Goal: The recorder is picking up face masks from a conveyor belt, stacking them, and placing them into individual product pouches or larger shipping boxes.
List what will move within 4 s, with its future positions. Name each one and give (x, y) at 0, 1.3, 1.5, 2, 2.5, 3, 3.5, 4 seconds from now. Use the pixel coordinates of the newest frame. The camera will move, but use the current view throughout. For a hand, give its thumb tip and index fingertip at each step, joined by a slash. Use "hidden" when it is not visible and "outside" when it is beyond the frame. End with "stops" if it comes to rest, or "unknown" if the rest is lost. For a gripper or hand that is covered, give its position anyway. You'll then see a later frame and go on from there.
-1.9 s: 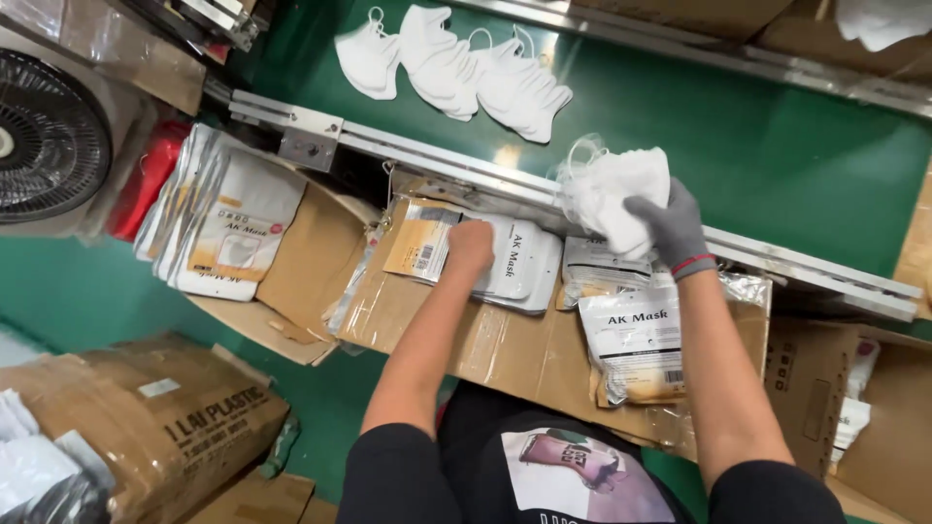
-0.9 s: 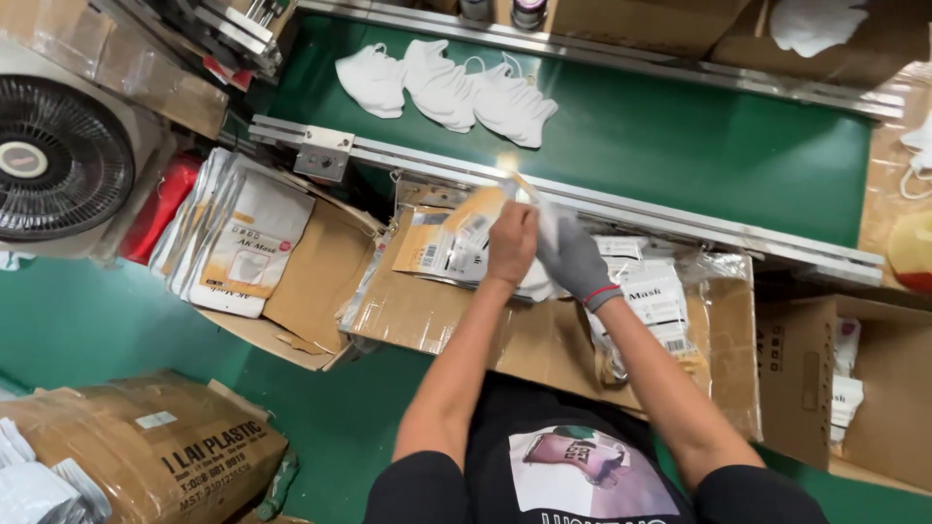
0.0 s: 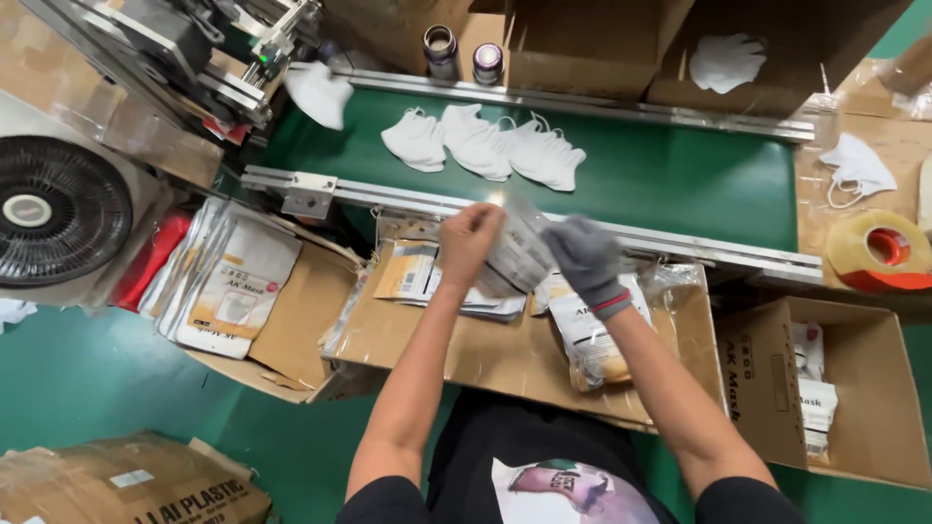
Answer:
AK Mask pouch: (517, 247) (566, 301) (520, 287) (578, 299) (587, 269) (617, 282) stops
stack of white masks: (543, 154) (543, 154) (543, 154) (543, 154) (543, 154) (543, 154) outside outside
left hand: (500, 213)/(501, 211) (551, 261)/(547, 265) (502, 235)/(500, 237) (575, 246)/(567, 252) (533, 257)/(505, 237) (554, 178)/(550, 157) (585, 131)/(571, 110) (567, 133)/(547, 99)
right hand: (540, 241)/(546, 237) (552, 277)/(560, 284) (548, 323)/(552, 332) (575, 273)/(570, 270) (605, 271)/(606, 260) (721, 172)/(734, 203) (632, 128)/(635, 123) (618, 117)/(621, 110)

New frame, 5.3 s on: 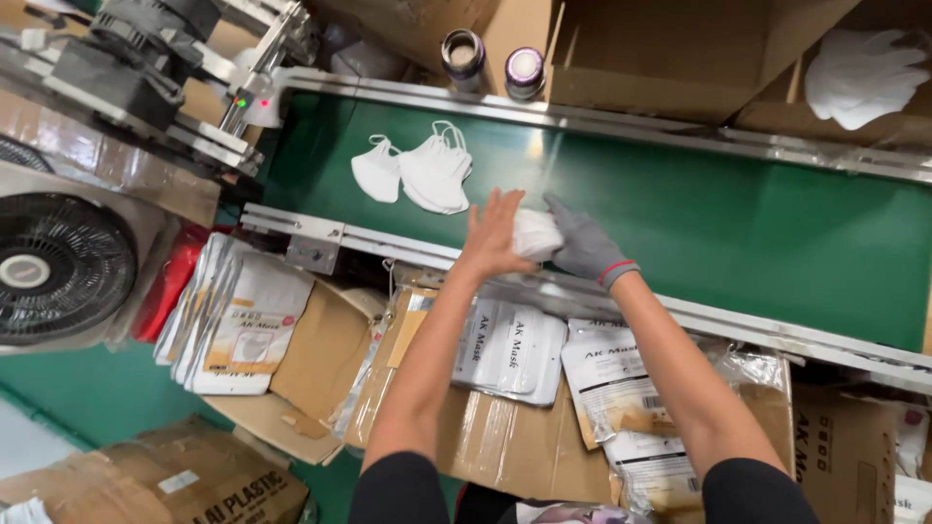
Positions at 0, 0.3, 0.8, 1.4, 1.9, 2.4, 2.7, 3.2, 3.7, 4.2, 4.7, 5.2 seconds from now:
stack of white masks: (534, 234) (531, 241) (531, 316) (505, 396) (530, 514) hidden hidden hidden hidden hidden hidden hidden
AK Mask pouch: (469, 339) (469, 339) (468, 347) (449, 351) (557, 279) (544, 314) (521, 349) (534, 418) (609, 365) (578, 355) (596, 352) hidden
bunch of filled AK Mask pouches: (652, 463) (652, 463) (652, 463) (652, 463) (652, 463) (652, 463) (652, 463) (652, 463) (652, 463) (790, 499) (717, 462) outside
left hand: (536, 260)/(508, 186) (534, 247)/(521, 210) (499, 334)/(498, 335) (470, 346)/(469, 347) (524, 350)/(495, 339) (524, 366)/(513, 355) (498, 317)/(500, 317) (516, 358)/(507, 362) (587, 367)/(566, 323) (573, 363)/(572, 318) (591, 364)/(580, 319) (601, 301)/(605, 284)
right hand: (556, 241)/(555, 196) (543, 240)/(551, 197) (563, 289)/(565, 264) (532, 358)/(528, 347) (560, 333)/(558, 325) (557, 329)/(560, 310) (546, 348)/(559, 335) (530, 389)/(534, 387) (679, 420)/(703, 399) (662, 363)/(678, 355) (595, 332)/(602, 311) outside

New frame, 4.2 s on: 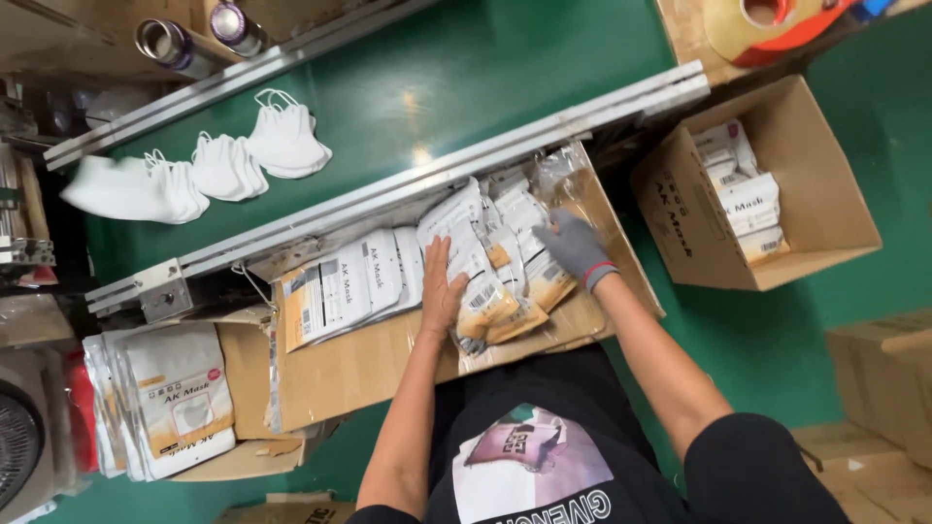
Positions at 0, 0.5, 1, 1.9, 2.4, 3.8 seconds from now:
bunch of filled AK Mask pouches: (510, 265) (502, 273) (752, 185) (767, 182) (751, 191) (730, 201)
small open AK Mask cardboard box: (757, 189) (757, 189) (757, 189) (757, 189) (727, 206) (781, 203)
left hand: (465, 274)/(446, 237) (482, 266)/(455, 234) (439, 208)/(436, 192) (718, 205)/(766, 160) (661, 195)/(660, 197) (692, 166)/(696, 127)
right hand: (535, 230)/(547, 216) (471, 237)/(475, 217) (767, 206)/(796, 160) (720, 230)/(759, 202) (706, 244)/(705, 237) (726, 210)/(736, 196)

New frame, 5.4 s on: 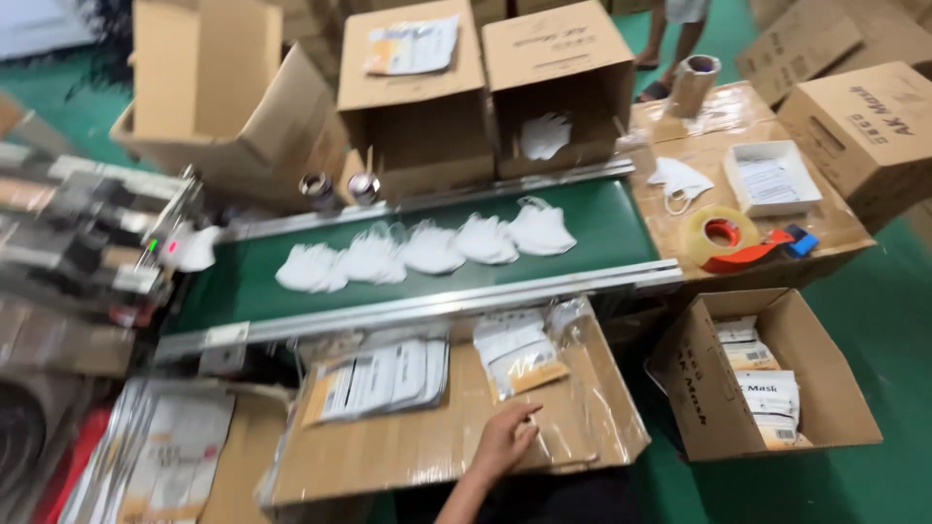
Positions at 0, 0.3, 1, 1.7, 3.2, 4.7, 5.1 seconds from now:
stack of white masks: (540, 230) (540, 230) (531, 222) (506, 208) (433, 258) (420, 331) (381, 359)
AK Mask pouch: (349, 387) (349, 387) (349, 387) (349, 387) (349, 387) (368, 412) (371, 398)
left hand: (534, 430)/(537, 406) (474, 408)/(475, 392) (435, 307)/(436, 302) (460, 266)/(459, 266) (436, 299)/(420, 275) (397, 400)/(396, 401) (406, 396)/(404, 392)

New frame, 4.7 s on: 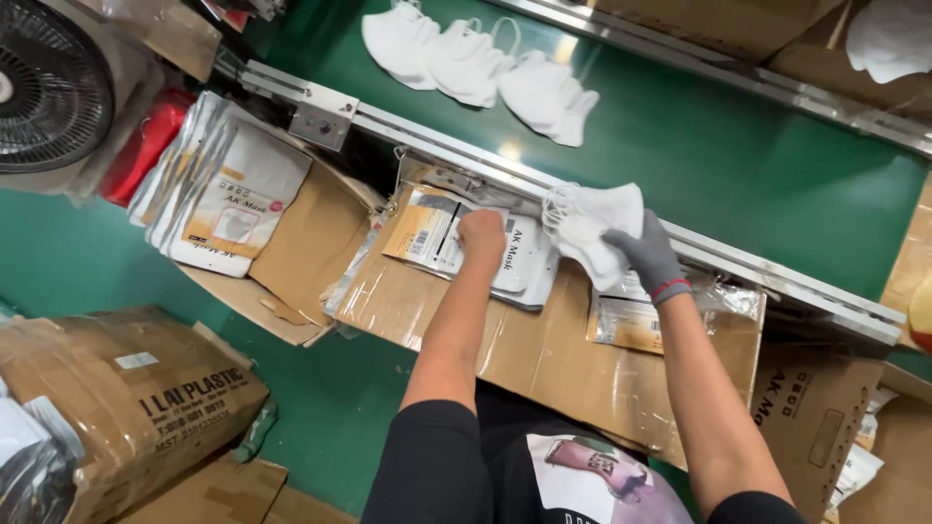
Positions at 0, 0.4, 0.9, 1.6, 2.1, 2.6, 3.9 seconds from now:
stack of white masks: (594, 227) (523, 228) (569, 269) hidden hidden hidden hidden
AK Mask pouch: (454, 239) (467, 233) (518, 209) (551, 259) (552, 253) (553, 250) (657, 331)
stack of white masks: (548, 99) (548, 99) (548, 99) (548, 99) (548, 99) (548, 99) (763, 50)
left hand: (489, 242)/(487, 242) (504, 249)/(504, 244) (571, 245)/(567, 241) (562, 279)/(561, 256) (546, 233)/(542, 227) (523, 206)/(524, 212) (746, 103)/(731, 98)
right hand: (607, 230)/(618, 212) (542, 226)/(530, 220) (578, 235)/(588, 238) (590, 256)/(583, 246) (566, 258)/(579, 251) (627, 330)/(620, 321) (748, 69)/(758, 58)

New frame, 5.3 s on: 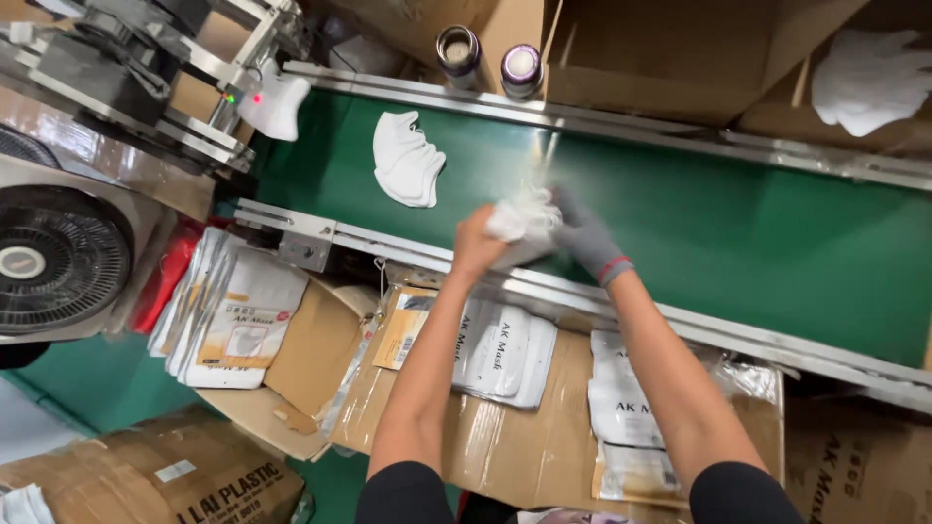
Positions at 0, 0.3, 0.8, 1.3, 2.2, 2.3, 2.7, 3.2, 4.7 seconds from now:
stack of white masks: (524, 224) (530, 232) (628, 220) (537, 358) (532, 474) (527, 434) hidden hidden hidden
AK Mask pouch: (451, 341) (451, 341) (445, 350) (449, 354) (485, 369) (559, 317) (508, 347) (490, 437) (645, 460)
left hand: (514, 240)/(500, 214) (524, 264)/(482, 214) (471, 331)/(469, 333) (470, 361)/(469, 359) (533, 401)/(528, 401) (528, 426)/(521, 414) (515, 414)/(527, 417) (476, 399)/(475, 401) (612, 365)/(608, 353)
right hand: (544, 249)/(540, 207) (544, 258)/(553, 226) (659, 236)/(637, 204) (554, 345)/(564, 316) (539, 395)/(544, 385) (566, 377)/(563, 355) (529, 401)/(522, 376) (501, 451)/(505, 416) (625, 334)/(631, 321)

